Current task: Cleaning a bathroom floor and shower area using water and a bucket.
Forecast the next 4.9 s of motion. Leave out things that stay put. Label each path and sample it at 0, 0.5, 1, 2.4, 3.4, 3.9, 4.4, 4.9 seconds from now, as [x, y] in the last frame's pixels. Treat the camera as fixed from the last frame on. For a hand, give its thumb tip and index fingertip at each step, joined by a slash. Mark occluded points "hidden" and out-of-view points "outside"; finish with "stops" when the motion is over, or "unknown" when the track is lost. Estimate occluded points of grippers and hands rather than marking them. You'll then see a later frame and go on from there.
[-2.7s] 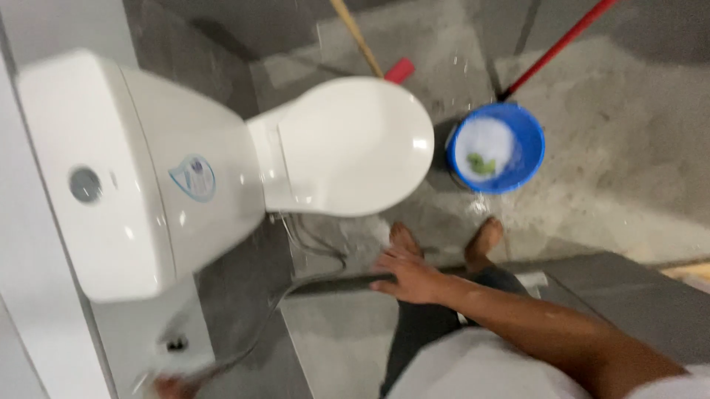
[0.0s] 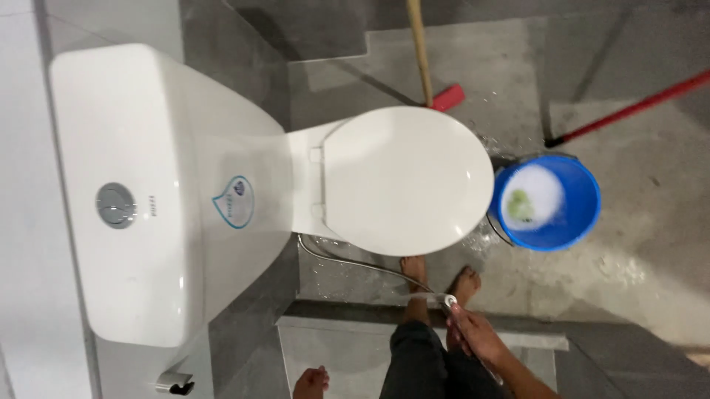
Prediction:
chrome handheld bidet sprayer: [458, 324] [497, 317] [518, 314] outside [703, 247] [624, 225] [538, 262] [408, 357]
left hand: [321, 363]/[323, 372] [330, 363]/[335, 373] [313, 360]/[317, 368] [461, 258]/[458, 264] outside outside outside outside
right hand: [457, 303]/[449, 326] [496, 301]/[488, 326] [525, 295]/[505, 312] outside [703, 219]/[693, 249] [624, 209]/[627, 238] [527, 251]/[545, 266] [416, 365]/[431, 356]

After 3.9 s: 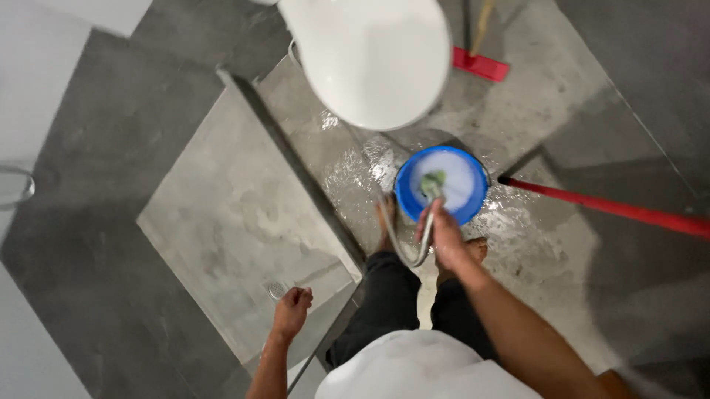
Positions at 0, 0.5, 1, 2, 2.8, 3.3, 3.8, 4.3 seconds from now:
chrome handheld bidet sprayer: [430, 208] [373, 183] [240, 130] [187, 105] [158, 98] [153, 80] [131, 86] [151, 91]
left hand: [308, 288]/[309, 296] [248, 251]/[256, 259] [250, 293]/[261, 297] [264, 284]/[277, 285] [229, 290]/[247, 292] [261, 281]/[270, 279] [276, 283]/[289, 283] [263, 277]/[274, 276]
right hand: [441, 200]/[423, 217] [374, 169]/[374, 190] [238, 137]/[252, 144] [185, 115]/[198, 109] [154, 103]/[175, 106] [150, 81]/[171, 95] [125, 87]/[150, 97] [145, 88]/[166, 101]

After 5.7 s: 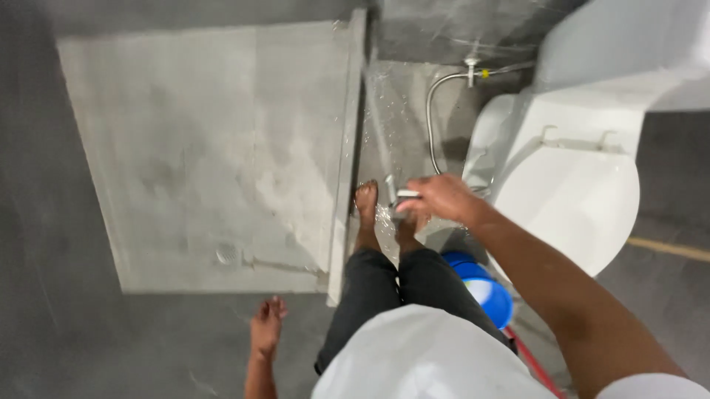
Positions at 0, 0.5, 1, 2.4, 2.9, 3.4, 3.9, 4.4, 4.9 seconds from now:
chrome handheld bidet sprayer: [401, 195] [426, 187] [414, 241] [388, 326] [419, 250] [412, 228] [424, 220] [503, 203] [473, 221]
left hand: [275, 298]/[281, 304] [336, 359]/[345, 363] [338, 367]/[347, 370] outside outside [329, 398]/[339, 398] [317, 361]/[327, 364] [281, 268]/[283, 274] [284, 153]/[282, 163]
right hand: [402, 212]/[409, 193] [416, 174]/[427, 196] [404, 233]/[418, 249] [393, 340]/[395, 320] [415, 264]/[427, 248] [407, 243]/[416, 218] [419, 237]/[433, 227] [493, 211]/[496, 224] [465, 226]/[453, 236]

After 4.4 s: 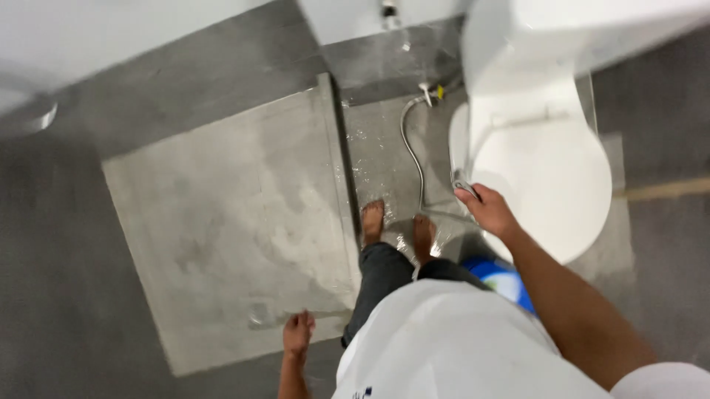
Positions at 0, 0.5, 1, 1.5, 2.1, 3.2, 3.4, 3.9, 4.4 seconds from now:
chrome handheld bidet sprayer: [466, 186] [450, 211] [488, 304] [632, 383] outside outside outside outside outside
left hand: [305, 310]/[309, 317] [279, 204]/[281, 214] [308, 210]/[304, 218] [360, 248]/[350, 258] [412, 197]/[402, 206] [471, 171]/[458, 177] [465, 168]/[451, 174] [438, 193]/[427, 196] [388, 205]/[376, 209]
right hand: [459, 195]/[470, 207] [443, 216]/[439, 230] [482, 297]/[472, 311] [646, 385]/[614, 375] outside [709, 323]/[707, 319] [705, 363]/outside outside outside

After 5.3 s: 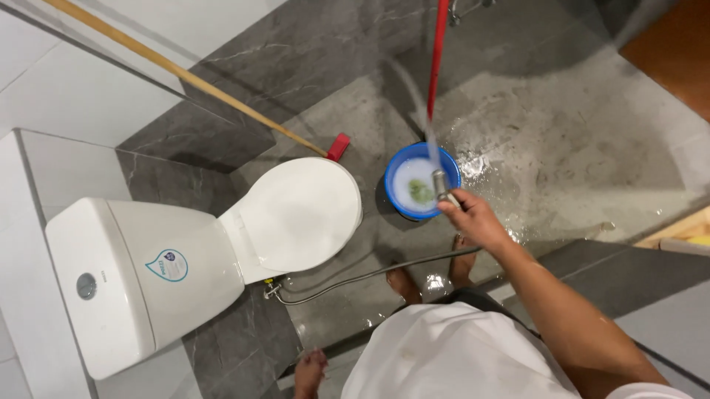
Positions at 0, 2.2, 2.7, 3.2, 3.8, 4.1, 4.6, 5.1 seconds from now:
chrome handheld bidet sprayer: [446, 192] [508, 143] [507, 166] [514, 232] [469, 220] [492, 226] [495, 258] [552, 269]
right hand: [438, 209]/[439, 209] [487, 151]/[495, 150] [487, 170]/[490, 173] [500, 231]/[498, 238] [461, 228]/[458, 233] [480, 229]/[476, 232] [492, 254]/[484, 258] [544, 266]/[537, 272]

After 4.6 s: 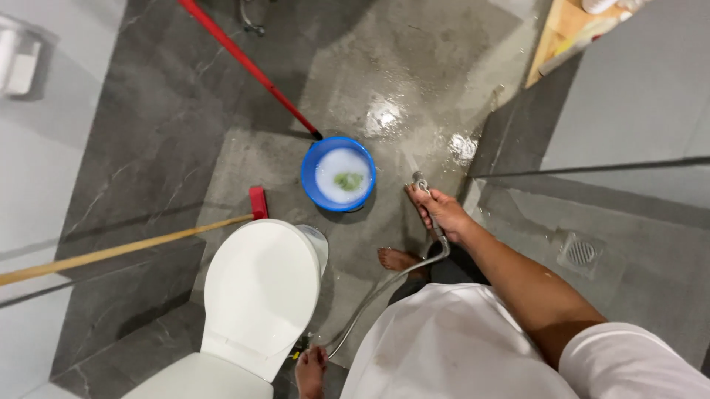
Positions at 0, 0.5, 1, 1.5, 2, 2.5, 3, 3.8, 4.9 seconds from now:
chrome handheld bidet sprayer: [425, 194] [470, 167] [476, 142] [470, 167] [485, 128] [455, 129] [390, 178] [390, 189] [404, 154]
left hand: [314, 345]/[321, 351] [310, 350]/[319, 359] [320, 360]/[328, 365] [315, 348]/[324, 352] [315, 346]/[324, 351] [318, 347]/[326, 352] [324, 348]/[332, 352] [317, 344]/[327, 349] [316, 333]/[327, 339]
right hand: [420, 193]/[419, 200] [462, 170]/[462, 178] [467, 146]/[470, 154] [461, 171]/[463, 180] [474, 132]/[476, 140] [447, 137]/[449, 144] [387, 188]/[391, 194] [388, 200]/[389, 200] [396, 166]/[399, 171]

